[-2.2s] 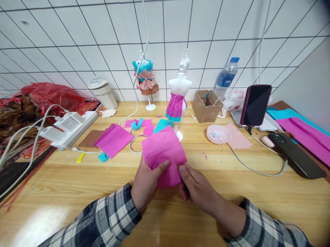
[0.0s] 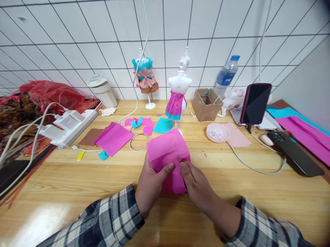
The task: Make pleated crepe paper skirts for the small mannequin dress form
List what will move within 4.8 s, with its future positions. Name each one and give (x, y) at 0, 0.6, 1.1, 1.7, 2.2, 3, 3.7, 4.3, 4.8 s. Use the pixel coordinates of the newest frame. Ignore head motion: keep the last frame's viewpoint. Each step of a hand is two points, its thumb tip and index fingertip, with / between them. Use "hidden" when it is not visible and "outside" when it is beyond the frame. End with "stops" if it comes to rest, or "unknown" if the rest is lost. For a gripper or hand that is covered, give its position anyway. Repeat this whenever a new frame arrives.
magenta crepe paper piece: (169, 159) (166, 159) (166, 159) (164, 158) (168, 161) (169, 162) (169, 165) stops
black thread snips: (180, 162) (178, 165) (178, 165) (181, 181) (184, 182) (180, 160) (178, 165) stops
left hand: (173, 162)/(163, 146) (168, 158)/(167, 152) (170, 161)/(163, 148) (167, 160)/(158, 145) (172, 164)/(164, 150) (174, 165)/(165, 150) (168, 156)/(168, 149) (170, 159)/(169, 152) (169, 160)/(169, 152)
right hand: (180, 163)/(174, 171) (178, 166)/(178, 181) (179, 165)/(177, 181) (179, 166)/(179, 182) (181, 164)/(176, 176) (181, 163)/(179, 177) (178, 168)/(178, 179) (177, 168)/(178, 181) (180, 166)/(178, 184)

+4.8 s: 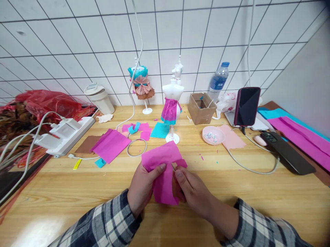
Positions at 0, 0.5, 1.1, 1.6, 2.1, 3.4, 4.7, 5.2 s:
magenta crepe paper piece: (164, 172) (165, 171) (166, 173) (166, 173) (165, 174) (168, 176) (168, 191) (166, 193)
black thread snips: (175, 169) (175, 168) (175, 166) (175, 166) (173, 169) (175, 164) (171, 178) (172, 179)
left hand: (166, 165)/(166, 157) (166, 164)/(163, 154) (167, 165)/(164, 156) (167, 165)/(165, 158) (165, 164)/(164, 160) (169, 166)/(162, 152) (167, 175)/(167, 176) (168, 178)/(167, 178)

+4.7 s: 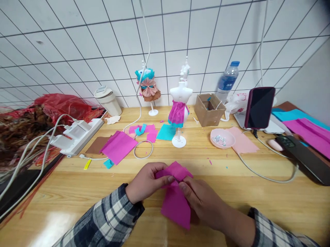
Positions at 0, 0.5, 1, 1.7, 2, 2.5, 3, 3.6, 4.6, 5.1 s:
magenta crepe paper piece: (175, 196) (171, 199) (171, 205) (170, 205) (171, 206) (170, 206) (160, 178) (164, 202) (160, 189) (164, 189)
black thread snips: (178, 182) (173, 186) (171, 191) (171, 188) (171, 190) (173, 186) (191, 176) (160, 149) (158, 152) (176, 158)
small magenta paper offcut: hidden hidden hidden hidden hidden hidden (185, 160) (153, 151) (150, 137) (150, 137)
small turquoise paper piece: (167, 132) (167, 132) (167, 132) (167, 132) (167, 132) (167, 132) (167, 132) (167, 132) (162, 144) (162, 145)
left hand: (175, 179)/(174, 180) (176, 182)/(174, 182) (179, 189)/(176, 189) (178, 183)/(176, 188) (179, 187)/(175, 192) (179, 185)/(178, 188) (154, 155)/(155, 157) (166, 187)/(174, 186) (152, 167)/(160, 158) (153, 166)/(160, 157)
right hand: (179, 184)/(180, 195) (180, 185)/(184, 199) (179, 186)/(185, 200) (180, 183)/(186, 198) (179, 184)/(184, 198) (182, 180)/(187, 195) (189, 176)/(187, 169) (163, 150)/(162, 147) (168, 153)/(164, 150) (182, 160)/(175, 151)

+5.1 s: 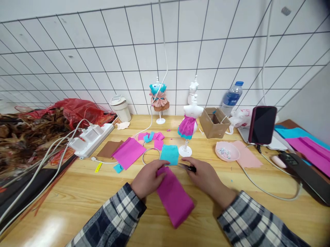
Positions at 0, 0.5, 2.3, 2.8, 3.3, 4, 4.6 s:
magenta crepe paper piece: (174, 196) (178, 170) stops
black thread snips: (188, 167) (190, 190) (210, 165) (210, 165) (210, 165) hidden hidden
long turquoise crepe paper sheet: (295, 134) (295, 134) (295, 134) (292, 141) (284, 159) (162, 194) (150, 203)
left hand: (162, 173)/(169, 165) (163, 160)/(162, 154) (175, 199)/(182, 199) (176, 200)/(183, 198) (237, 232)/(214, 165) (141, 205)/(144, 203) (183, 192)/(188, 173)
right hand: (189, 169)/(182, 160) (187, 197)/(181, 184) unknown

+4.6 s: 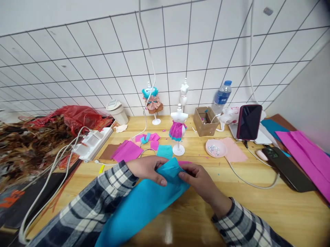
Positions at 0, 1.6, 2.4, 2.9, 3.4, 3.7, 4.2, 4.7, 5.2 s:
black thread snips: hidden (185, 183) (199, 174) (205, 174) (199, 179) (188, 198) (190, 190) (199, 169) (208, 165)
long turquoise crepe paper sheet: (144, 199) (154, 193) (162, 191) (145, 179) (143, 179) (144, 179) (144, 184) (152, 185) (160, 184)
left hand: (170, 189)/(177, 173) (162, 178)/(171, 171) unknown
right hand: (178, 176)/(173, 172) (188, 181)/(189, 192) (187, 175)/(188, 177) (193, 174)/(197, 176) (195, 168)/(191, 176) (183, 184)/(180, 195) (189, 179)/(185, 187) (193, 171)/(191, 166) (201, 166)/(202, 166)

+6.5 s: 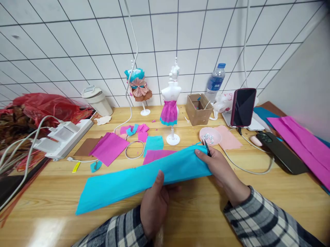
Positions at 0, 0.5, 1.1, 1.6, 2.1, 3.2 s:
black thread snips: (207, 148) (208, 145) (177, 187) (172, 183) (172, 182) (171, 179)
long turquoise crepe paper sheet: (147, 176) (146, 178) (122, 181) (126, 183) (127, 181) hidden
left hand: (165, 172)/(166, 164) (174, 180)/(172, 166) (157, 160)/(156, 162) (164, 165)/(162, 167) (165, 165)/(166, 175) unknown
right hand: (195, 150)/(193, 150) (196, 149)/(195, 151) (172, 180)/(170, 184) (169, 183)/(167, 189) (169, 185)/(168, 191) (169, 180)/(170, 188)

